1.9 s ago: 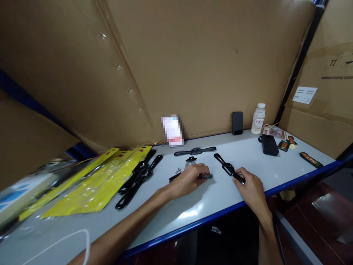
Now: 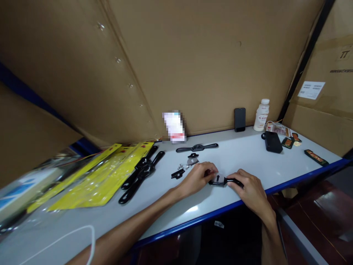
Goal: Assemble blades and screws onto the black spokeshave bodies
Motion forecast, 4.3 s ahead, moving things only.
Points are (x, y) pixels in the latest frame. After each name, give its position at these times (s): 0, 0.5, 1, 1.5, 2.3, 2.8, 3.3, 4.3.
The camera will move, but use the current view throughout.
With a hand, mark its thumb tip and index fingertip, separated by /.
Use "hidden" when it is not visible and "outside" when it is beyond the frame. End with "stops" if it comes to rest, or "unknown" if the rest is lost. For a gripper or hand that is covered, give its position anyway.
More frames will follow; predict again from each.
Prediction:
left hand: (216, 174)/(217, 176) (214, 174)/(217, 176) (216, 174)/(220, 177) (216, 172)/(221, 175) (183, 163)/(186, 164) (180, 162)/(187, 158) (178, 171)/(182, 165) (183, 170)/(183, 171)
right hand: (230, 182)/(226, 179) (230, 183)/(227, 180) (232, 184)/(222, 176) (231, 184)/(218, 180) (233, 181)/(221, 175) stops

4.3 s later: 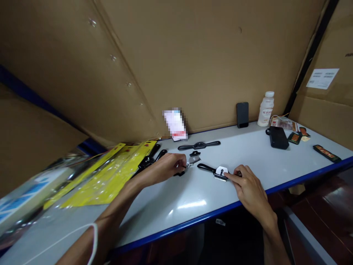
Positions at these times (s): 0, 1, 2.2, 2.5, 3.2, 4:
black cap plate: (180, 171) (219, 169) (221, 172) stops
left hand: (184, 168)/(184, 169) (218, 164)/(218, 166) (221, 177)/(227, 165) (223, 178)/(227, 165) (227, 179)/(224, 170) (224, 179)/(226, 167)

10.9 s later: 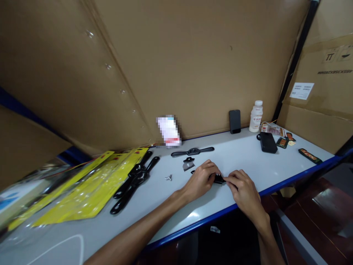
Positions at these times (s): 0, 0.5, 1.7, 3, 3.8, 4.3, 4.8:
left hand: (214, 174)/(223, 175) (213, 175)/(220, 178) (205, 171)/(215, 173) (208, 172)/(218, 175) (222, 174)/(214, 174) (213, 175)/(221, 177) (216, 174)/(219, 176)

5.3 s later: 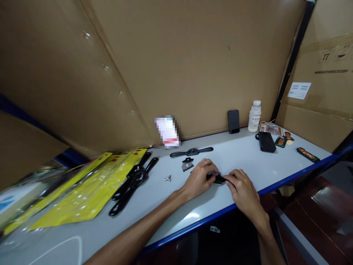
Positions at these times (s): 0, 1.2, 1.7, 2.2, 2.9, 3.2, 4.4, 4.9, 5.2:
left hand: (214, 174)/(218, 176) (213, 169)/(218, 174) (216, 177)/(211, 178) (219, 182)/(212, 179) (215, 169)/(217, 174) (216, 168)/(216, 176) (218, 176)/(213, 179) (218, 175)/(212, 179) (216, 175)/(218, 176)

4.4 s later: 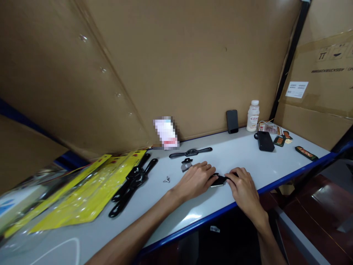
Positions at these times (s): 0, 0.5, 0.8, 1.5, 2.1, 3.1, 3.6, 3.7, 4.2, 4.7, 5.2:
left hand: (217, 176)/(212, 179) (217, 175)/(211, 179) (215, 175)/(217, 175) (211, 178)/(218, 176) (214, 173)/(220, 175) (211, 172)/(216, 174) (207, 167)/(209, 172) (210, 168)/(209, 173) (214, 175)/(208, 177) (217, 185)/(209, 180) (216, 185)/(209, 180)
right hand: (230, 178)/(223, 175) (229, 179)/(223, 176) (231, 180)/(221, 173) (231, 180)/(220, 175) (230, 179)/(220, 175) (228, 181)/(222, 179) (232, 183)/(228, 179) stops

